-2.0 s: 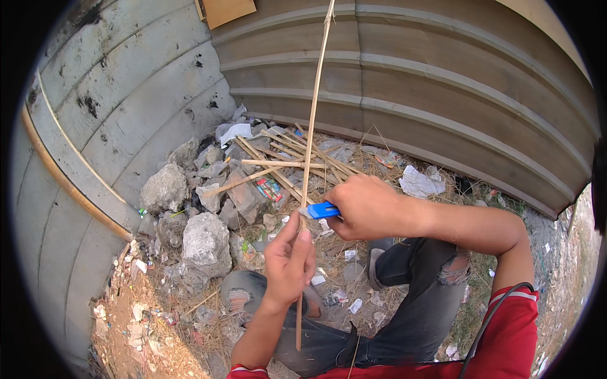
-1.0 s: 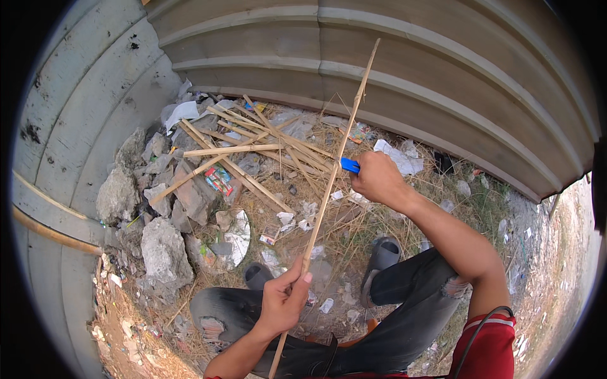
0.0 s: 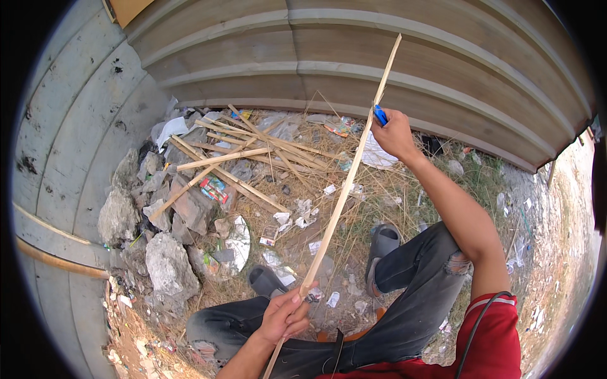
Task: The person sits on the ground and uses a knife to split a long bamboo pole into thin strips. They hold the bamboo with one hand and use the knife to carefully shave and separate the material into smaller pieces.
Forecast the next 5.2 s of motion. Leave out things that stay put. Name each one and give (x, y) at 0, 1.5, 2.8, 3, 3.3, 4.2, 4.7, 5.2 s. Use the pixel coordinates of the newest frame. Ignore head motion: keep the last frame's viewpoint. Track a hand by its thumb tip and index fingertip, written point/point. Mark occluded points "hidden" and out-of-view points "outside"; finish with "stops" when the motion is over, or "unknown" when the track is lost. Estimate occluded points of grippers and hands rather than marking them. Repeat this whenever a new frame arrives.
long thin bamboo strip: (340, 206) (291, 237) (285, 249) (285, 246) (288, 247) (296, 245) (317, 250) (299, 247)
blue utility knife: (381, 116) (319, 240) (313, 200) (300, 247) (299, 221) (340, 138) (367, 120) (326, 183)
left hand: (298, 296)/(315, 283) (292, 264)/(290, 242) (279, 269)/(296, 258) (279, 265)/(298, 255) (281, 262)/(302, 255) (288, 276)/(306, 266) (309, 285)/(317, 270) (296, 278)/(304, 263)
right hand: (372, 120)/(379, 125) (318, 246)/(324, 240) (313, 212)/(324, 207) (313, 247)/(321, 242) (315, 218)/(319, 212) (338, 140)/(349, 149) (363, 115)/(381, 138) (313, 184)/(341, 198)

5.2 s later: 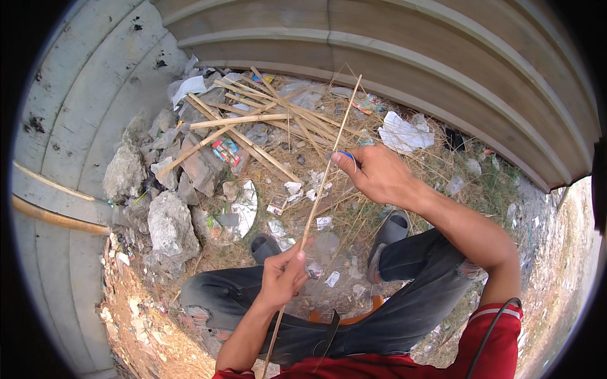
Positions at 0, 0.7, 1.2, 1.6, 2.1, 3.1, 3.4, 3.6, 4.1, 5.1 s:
long thin bamboo strip: (309, 222) (299, 219) (293, 208) (289, 209) (292, 212) (301, 215) (301, 215) (301, 218) (309, 223) (315, 223)
blue utility knife: (348, 157) (314, 220) (332, 180) (323, 211) (320, 218) (327, 178) (332, 162) (326, 176) (367, 110) (382, 103)
left hand: (301, 254)/(312, 239) (293, 245)/(303, 231) (282, 246)/(303, 233) (283, 242)/(297, 227) (287, 242)/(301, 228) (299, 248)/(306, 230) (298, 249)/(304, 230) (301, 250)/(301, 230) (308, 257)/(304, 237) (309, 259)/(307, 240)
right hand: (335, 157)/(361, 176) (303, 228)/(321, 233) (307, 198)/(320, 198) (310, 226)/(322, 220) (307, 233)/(314, 221) (302, 197)/(315, 193) (305, 174)/(317, 190) (301, 194)/(314, 195) (355, 107)/(370, 127) (373, 98)/(392, 129)

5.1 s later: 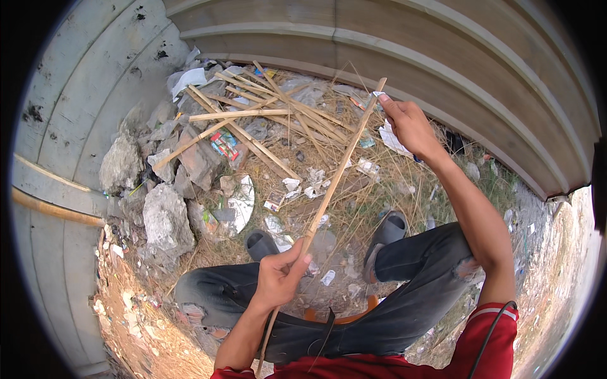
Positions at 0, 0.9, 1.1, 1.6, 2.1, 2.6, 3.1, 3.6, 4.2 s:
long thin bamboo strip: (316, 223) (300, 218) (299, 218) (294, 218) (296, 213) (298, 210) (296, 211) (299, 211) (289, 210)
blue utility knife: (388, 103) (325, 191) (334, 153) (319, 183) (333, 151) (316, 204) (319, 180) (323, 200) (328, 210)
left hand: (309, 259)/(307, 239) (300, 248)/(297, 228) (299, 246)/(297, 225) (296, 245)/(296, 223) (289, 243)/(302, 227) (289, 239)/(308, 229) (287, 241)/(305, 229) (293, 245)/(305, 228) (287, 238)/(295, 222)
right hand: (380, 98)/(396, 131) (317, 180)/(339, 192) (316, 167)/(339, 182) (307, 186)/(328, 199) (322, 150)/(341, 172) (308, 195)/(330, 203) (305, 193)/(323, 206) (306, 215)/(323, 225) (317, 227)/(329, 220)

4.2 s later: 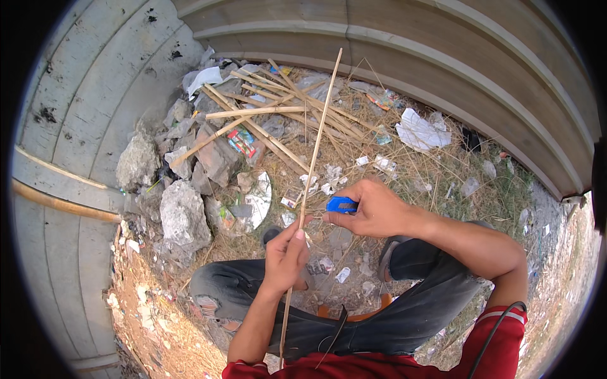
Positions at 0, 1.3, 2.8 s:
long thin bamboo strip: (303, 206) (306, 204) (313, 215)
right hand: (331, 222)/(343, 216) (327, 213)/(342, 198) (334, 217)/(343, 203)

